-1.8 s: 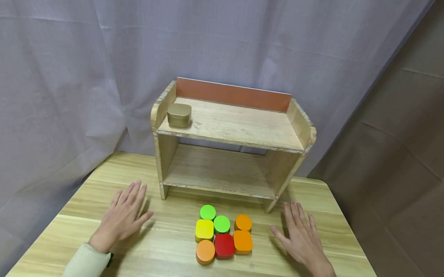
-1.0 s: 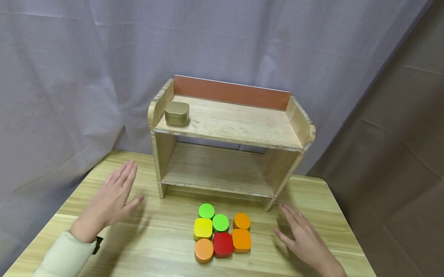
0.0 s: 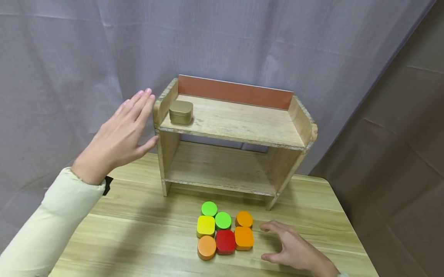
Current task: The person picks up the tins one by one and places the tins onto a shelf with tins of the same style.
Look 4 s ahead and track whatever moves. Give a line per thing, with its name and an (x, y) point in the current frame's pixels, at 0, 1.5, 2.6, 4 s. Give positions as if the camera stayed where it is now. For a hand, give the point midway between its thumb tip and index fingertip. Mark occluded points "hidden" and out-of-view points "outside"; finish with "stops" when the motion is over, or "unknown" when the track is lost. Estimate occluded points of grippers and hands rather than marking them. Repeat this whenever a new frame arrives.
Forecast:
orange square tin: (243, 238) (243, 241) (245, 240) (239, 215)
right hand: (267, 240) (250, 239) (253, 239) (248, 217)

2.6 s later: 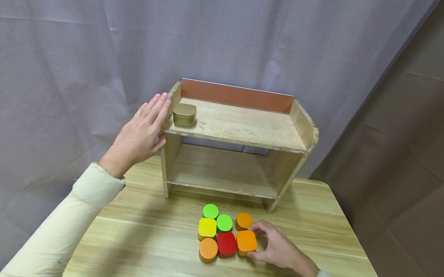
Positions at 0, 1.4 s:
orange square tin: (246, 242) (241, 217)
right hand: (254, 241) (250, 218)

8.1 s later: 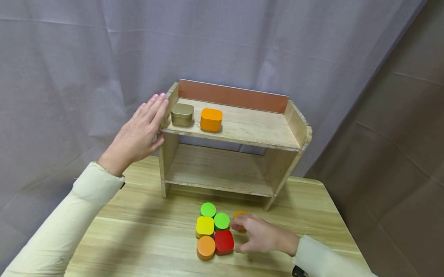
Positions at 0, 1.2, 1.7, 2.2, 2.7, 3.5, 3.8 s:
red square tin: (224, 242) (224, 243) (226, 240) (230, 235) (232, 227) (237, 199) hidden
right hand: (239, 236) (233, 242) (235, 240) (239, 233) (241, 226) (246, 199) unknown

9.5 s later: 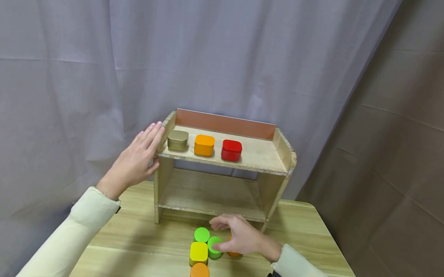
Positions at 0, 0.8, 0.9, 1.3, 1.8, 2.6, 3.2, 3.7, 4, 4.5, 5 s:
yellow square tin: (198, 253) (198, 253) (198, 253) (198, 253) (195, 256) (190, 255) (193, 253) (200, 250) (207, 247) (216, 243) (226, 232)
right hand: (218, 234) (212, 247) (211, 248) (208, 250) (204, 252) (197, 252) (201, 251) (208, 247) (215, 244) (224, 239) (235, 229)

